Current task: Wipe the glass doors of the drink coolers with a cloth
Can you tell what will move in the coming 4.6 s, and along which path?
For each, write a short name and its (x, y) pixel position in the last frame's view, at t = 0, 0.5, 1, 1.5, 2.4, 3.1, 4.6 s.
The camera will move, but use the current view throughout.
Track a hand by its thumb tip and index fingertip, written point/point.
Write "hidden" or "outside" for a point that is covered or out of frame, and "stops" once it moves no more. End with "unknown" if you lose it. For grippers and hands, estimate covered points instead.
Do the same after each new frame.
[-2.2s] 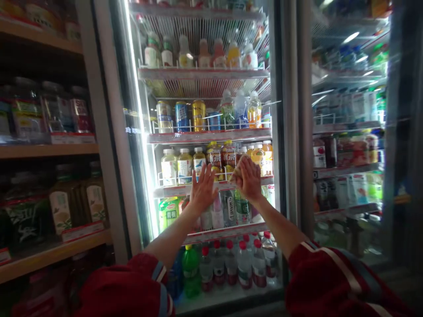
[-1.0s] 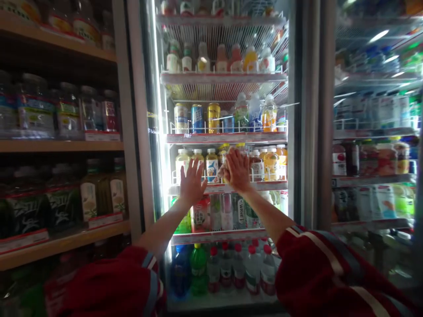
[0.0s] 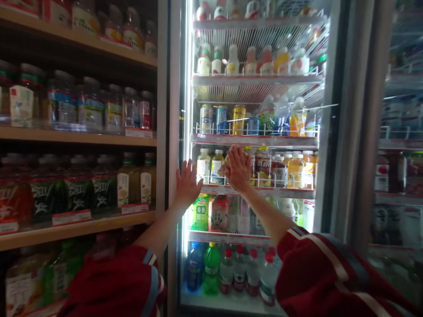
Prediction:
beige cleaning cloth: (233, 162) (228, 168) (231, 176) (245, 187) (280, 200) (272, 201) (214, 188)
left hand: (200, 179)/(196, 163) (193, 183)/(191, 168) (206, 190)/(206, 174) (227, 198)/(227, 182) (254, 211)/(257, 194) (255, 210)/(259, 193) (188, 205)/(187, 188)
right hand: (226, 167)/(227, 151) (219, 174)/(219, 160) (226, 184)/(224, 168) (240, 193)/(238, 179) (275, 201)/(280, 186) (266, 204)/(269, 190) (205, 196)/(201, 184)

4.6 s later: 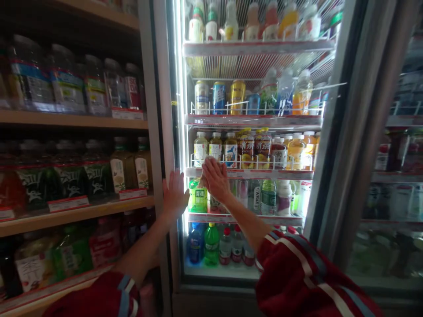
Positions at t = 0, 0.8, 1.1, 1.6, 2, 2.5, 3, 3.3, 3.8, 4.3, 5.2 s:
beige cleaning cloth: (210, 171) (201, 190) (223, 187) (250, 190) (268, 193) (293, 194) (267, 196) (272, 192) (226, 190) (197, 198) (236, 204)
left hand: (185, 188)/(183, 172) (183, 202)/(183, 185) (195, 202)/(195, 185) (223, 206)/(224, 189) (237, 210)/(241, 192) (252, 211)/(257, 195) (247, 210)/(253, 194) (222, 204)/(224, 186) (193, 205)/(191, 188) (183, 208)/(181, 190) (213, 220)/(215, 202)
right hand: (202, 179)/(198, 168) (198, 197)/(191, 187) (218, 195)/(214, 182) (244, 194)/(241, 181) (261, 196)/(261, 184) (286, 196)/(292, 183) (264, 200)/(264, 187) (265, 193)/(270, 180) (220, 195)/(215, 183) (194, 204)/(186, 196) (233, 210)/(226, 199)

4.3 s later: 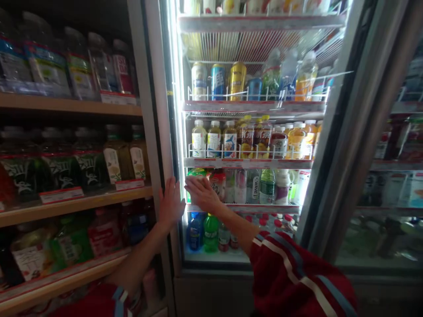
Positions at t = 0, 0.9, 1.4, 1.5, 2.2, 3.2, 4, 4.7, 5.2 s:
beige cleaning cloth: (196, 188) (235, 193) (263, 193) (269, 190) (313, 181) (210, 170) (202, 172) (217, 175) (224, 186)
left hand: (182, 198)/(180, 181) (213, 209)/(214, 192) (239, 209)/(245, 192) (242, 209)/(248, 192) (245, 197)/(249, 179) (198, 206)/(199, 189) (186, 200)/(188, 179) (191, 204)/(192, 184) (207, 206)/(208, 187)
right hand: (193, 194)/(185, 186) (233, 200)/(226, 189) (261, 197)/(255, 186) (265, 193)/(262, 181) (311, 177)/(325, 164) (205, 177)/(203, 166) (204, 180)/(193, 170) (216, 182)/(207, 170) (227, 194)/(218, 182)

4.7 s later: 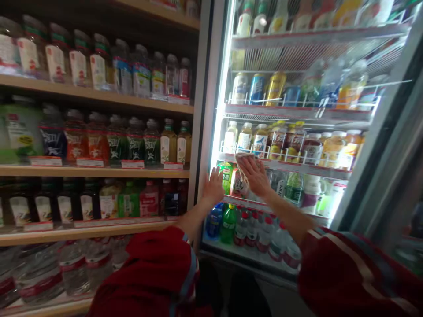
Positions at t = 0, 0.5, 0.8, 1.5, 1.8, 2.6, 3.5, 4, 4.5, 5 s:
beige cleaning cloth: (245, 167) (251, 178) (259, 181) (231, 193) (226, 190) (249, 193) (278, 207) (290, 213) (299, 217) (316, 215)
left hand: (220, 188)/(222, 172) (233, 192)/(235, 176) (234, 200)/(237, 184) (214, 211)/(217, 194) unknown
right hand: (244, 173)/(238, 162) (252, 185)/(245, 173) (255, 189)/(251, 177) (232, 205)/(224, 192) (226, 203)/(219, 191) (243, 205)/(241, 192) (272, 215)/(270, 202) (285, 222)/(283, 209) (294, 225)/(294, 211) (308, 223)/(312, 210)

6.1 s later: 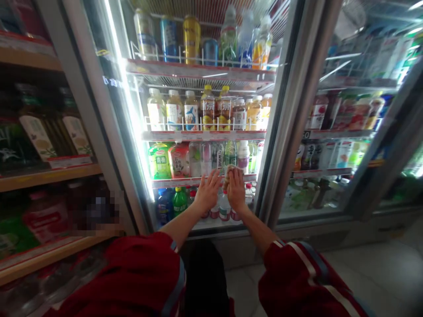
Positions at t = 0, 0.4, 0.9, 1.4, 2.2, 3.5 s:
beige cleaning cloth: (231, 178) (219, 173) (203, 170) (179, 169) (158, 180) (163, 171)
left hand: (214, 191)/(221, 177) (199, 191)/(204, 177) (182, 193)/(187, 177) (166, 194)/(169, 177) (142, 201)/(142, 183) (144, 197)/(143, 179)
right hand: (231, 182)/(230, 170) (217, 179)/(214, 167) (201, 176)/(196, 165) (179, 179)/(172, 169) (156, 185)/(146, 177) (162, 182)/(151, 174)

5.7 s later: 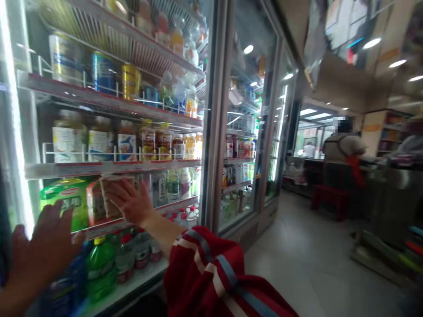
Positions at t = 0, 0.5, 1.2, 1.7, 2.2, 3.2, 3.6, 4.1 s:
beige cleaning cloth: (114, 195) (109, 199) (50, 204) (65, 209) (40, 202) (41, 213) (69, 207) (68, 214)
right hand: (116, 207)/(105, 198) (122, 206)/(110, 195) (134, 218)/(122, 204) (124, 224)/(111, 211) (123, 225)/(110, 211) (117, 229)/(102, 213) (114, 230)/(99, 216) (83, 232)/(71, 217)

